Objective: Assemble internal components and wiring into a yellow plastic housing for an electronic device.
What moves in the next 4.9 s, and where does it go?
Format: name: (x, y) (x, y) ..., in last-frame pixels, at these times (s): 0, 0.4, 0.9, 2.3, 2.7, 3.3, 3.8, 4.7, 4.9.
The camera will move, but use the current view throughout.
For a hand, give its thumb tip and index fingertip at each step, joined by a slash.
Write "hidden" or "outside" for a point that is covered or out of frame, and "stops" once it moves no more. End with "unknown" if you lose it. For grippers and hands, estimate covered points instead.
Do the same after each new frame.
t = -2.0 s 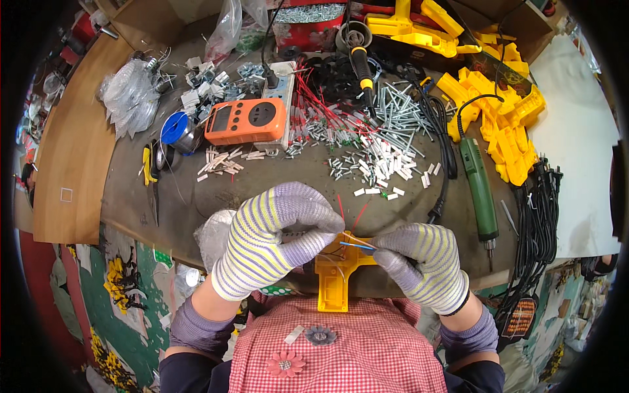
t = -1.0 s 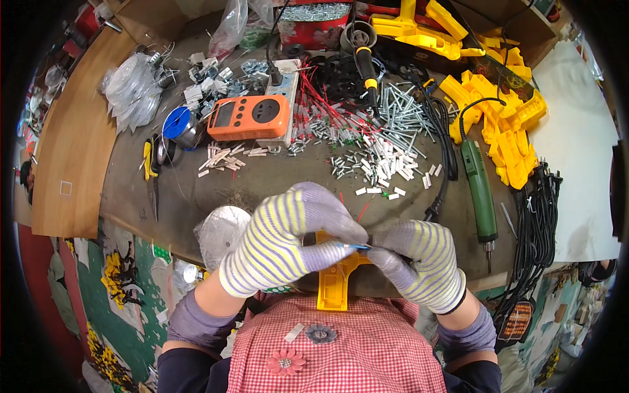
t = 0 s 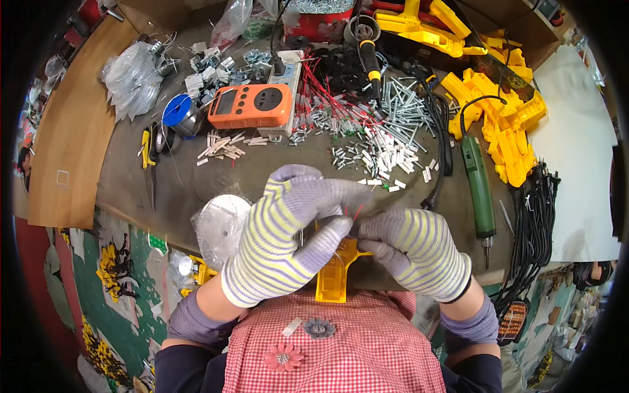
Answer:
yellow plastic housing with bubble-wrapped metal head: (335, 265) (335, 265) (335, 265) (343, 253) (344, 249) (359, 241) (353, 236) (345, 231) (359, 236)
black power cord: (441, 179) (450, 177) (436, 183) (432, 181) (436, 177) (429, 183) (432, 183) (424, 182) (425, 182)
left hand: (340, 226)/(357, 194) (319, 281)/(323, 265) (322, 247)/(322, 235) (324, 250)/(322, 238) (333, 257)/(332, 239) (335, 255)/(334, 240) (337, 255)/(339, 242) (339, 256)/(338, 241) (340, 263)/(337, 251)
right hand: (364, 248)/(358, 232) (343, 213)/(356, 186) (342, 256)/(352, 248) (363, 244)/(363, 233) (364, 255)/(358, 247) (362, 278)/(376, 253) (362, 254)/(369, 240) (360, 255)/(363, 240) (359, 260)/(362, 251)

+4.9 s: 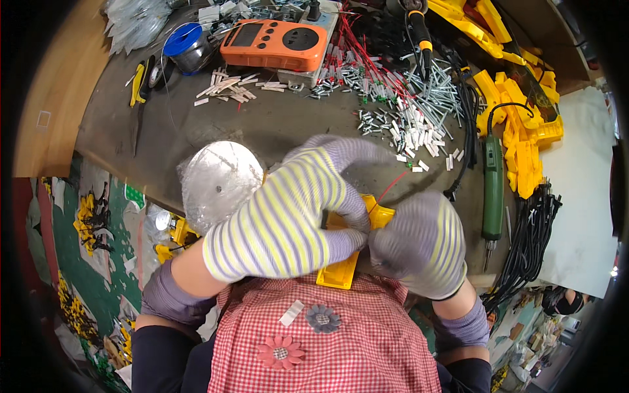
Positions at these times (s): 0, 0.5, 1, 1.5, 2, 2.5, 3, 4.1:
yellow plastic housing with bubble-wrapped metal head: (374, 214) (376, 216) (370, 220) (341, 249) stops
black power cord: (463, 170) (464, 168) (464, 175) (465, 172) (466, 171) (469, 156) (468, 161) (467, 156)
left hand: (356, 243)/(354, 228) (352, 231)/(351, 214) (352, 232)/(355, 209) (390, 199)/(400, 149) (400, 209)/(412, 159) (414, 228)/(432, 177) (403, 228)/(454, 166) (398, 236)/(446, 179)
right hand: (375, 243)/(382, 233) (375, 239)/(383, 226) (382, 248)/(394, 236) (383, 245)/(408, 230) (383, 246)/(406, 230) (429, 229)/(428, 209) (433, 231)/(434, 212) (415, 239)/(413, 222)

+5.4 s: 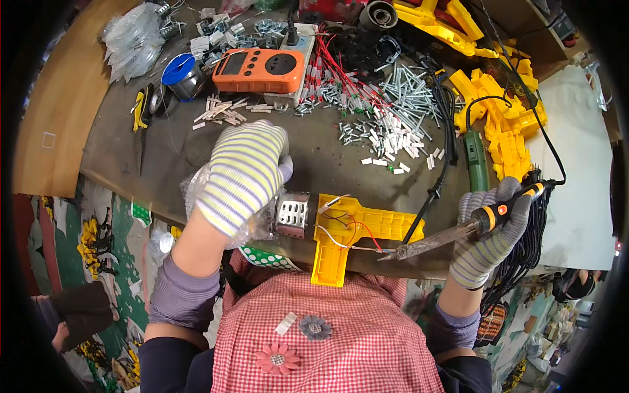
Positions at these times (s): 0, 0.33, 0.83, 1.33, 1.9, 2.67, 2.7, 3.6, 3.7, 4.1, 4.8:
black and orange soldering iron: (482, 220) (484, 216) (484, 215) (484, 213) (467, 193) (451, 183) (451, 183) (484, 163) (487, 143) (409, 154) (404, 166)
thin solder wire strand: (173, 142) (214, 172) (231, 165) (236, 166) (220, 157) (226, 155) (226, 155) (210, 164) (209, 165) (222, 168) (225, 170)
left hand: (283, 159)/(279, 147) (331, 230)/(340, 218) (356, 242)/(368, 229) (338, 227)/(357, 218) (313, 205)/(321, 196) (319, 201)/(329, 188) (319, 201)/(328, 188) (287, 221)/(295, 203) (290, 235)/(300, 217) (322, 255)/(343, 235) (326, 264)/(349, 241)
right hand: (531, 194)/(506, 191) (533, 195)/(504, 196) (532, 193)/(505, 192) (533, 193)/(507, 192) (510, 174)/(488, 172) (500, 168)/(475, 166) (500, 168)/(476, 166) (525, 145)/(501, 141) (526, 115)/(503, 111) (435, 77)/(419, 105) (432, 100)/(415, 119)

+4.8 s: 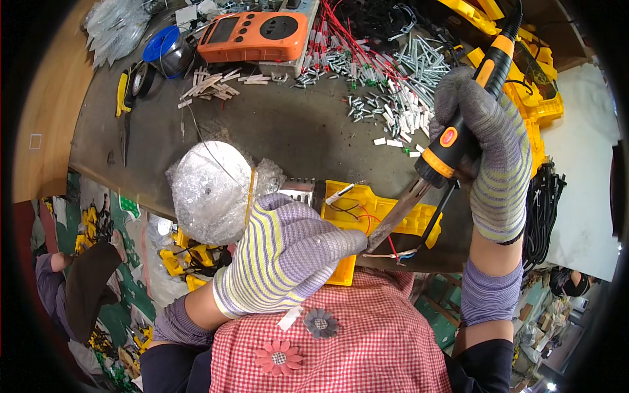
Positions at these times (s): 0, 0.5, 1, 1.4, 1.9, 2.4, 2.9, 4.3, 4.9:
yellow plastic housing with bubble-wrapped metal head: (352, 212) (352, 212) (352, 212) (352, 212) (352, 212) (354, 213) (356, 212) (349, 190) (405, 213)
black and orange soldering iron: (439, 161) (438, 165) (454, 164) (511, 144) (440, 28) (416, 16) stops
black power cord: (450, 191) (450, 191) (450, 191) (450, 191) (450, 191) (450, 191) (478, 153) (473, 145) (470, 140)
thin solder wire strand: (212, 157) (211, 159) (210, 169) (175, 129) (261, 148) stops
left hand: (332, 262)/(361, 240) (332, 258)/(360, 238) (323, 253)/(346, 235) (268, 144)/(274, 109) (267, 151)/(276, 119) (340, 264)/(351, 243) (335, 258)/(352, 244) (373, 213)/(381, 190) (380, 236)/(389, 224)
right hand: (471, 80)/(444, 100) (478, 88)/(451, 101) (494, 91)/(463, 104) (545, 104)/(517, 106) (418, 19)/outside (401, 261)/(414, 239) (399, 253)/(408, 233) (377, 228)/(391, 206) (405, 242)/(424, 231)

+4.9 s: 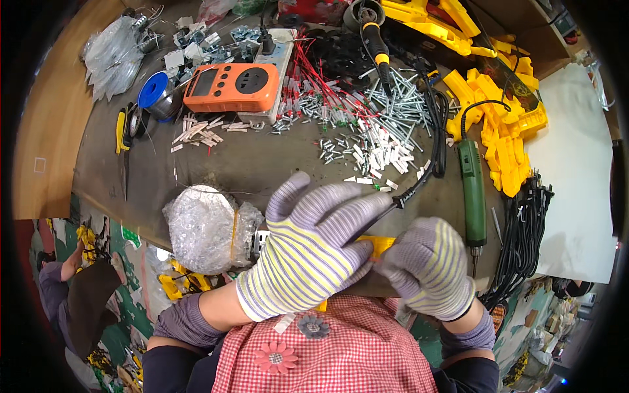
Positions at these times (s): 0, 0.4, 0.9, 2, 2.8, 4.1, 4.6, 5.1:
yellow plastic housing with bubble-wrapped metal head: (374, 246) (371, 250) (370, 251) (370, 252) (333, 230) stops
black power cord: (425, 179) (385, 210) (386, 208) (422, 181) (424, 174) (428, 132) stops
thin metal lead wire with white sleeve: hidden hidden hidden hidden hidden outside (45, 251) (334, 254)
small white insulating sleeve: hidden (381, 179) (390, 184) (372, 238) hidden hidden hidden hidden
left hand: (353, 266)/(359, 256) (349, 251)/(346, 244) (345, 249)/(344, 239) (347, 254)/(345, 245) (312, 291)/(315, 203) (189, 8)/(184, 10) (272, 34)/(280, 19) (266, 244)/(279, 239)
right hand: (374, 272)/(390, 262) (384, 176)/(389, 169) (402, 196)/(404, 186) (389, 249)/(389, 238) (428, 145)/(443, 122) (450, 221)/(455, 218) (382, 173)/(429, 43) (400, 271)/(385, 249)

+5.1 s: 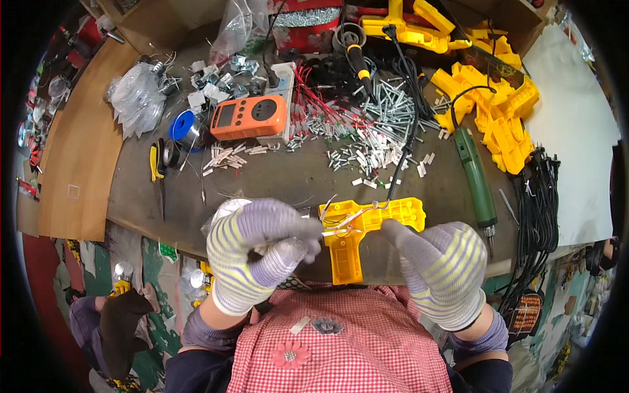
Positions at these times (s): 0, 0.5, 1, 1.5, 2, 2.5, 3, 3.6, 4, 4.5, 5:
thin metal lead wire with white sleeve: (339, 232) (399, 254) (370, 250) (381, 274) (373, 249) (351, 254) (350, 255) (325, 246) hidden hidden hidden
left hand: (281, 222)/(292, 220) (330, 291)/(326, 255) (322, 293)/(328, 277) (323, 287)/(330, 269) (320, 292)/(326, 277) (315, 293)/(325, 278) (316, 294)/(323, 278) (316, 293)/(326, 279) (313, 262)/(312, 205) (318, 258)/(317, 202) (316, 281)/(335, 255)
right hand: (405, 249)/(387, 229) (459, 278)/(452, 269) (421, 268)/(408, 264) (436, 290)/(424, 268) (432, 275)/(424, 257) (392, 264)/(383, 249) (393, 269)/(382, 257) (353, 265)/(346, 245) (348, 261)/(338, 240) (351, 255)/(343, 234) (374, 307)/(359, 293)

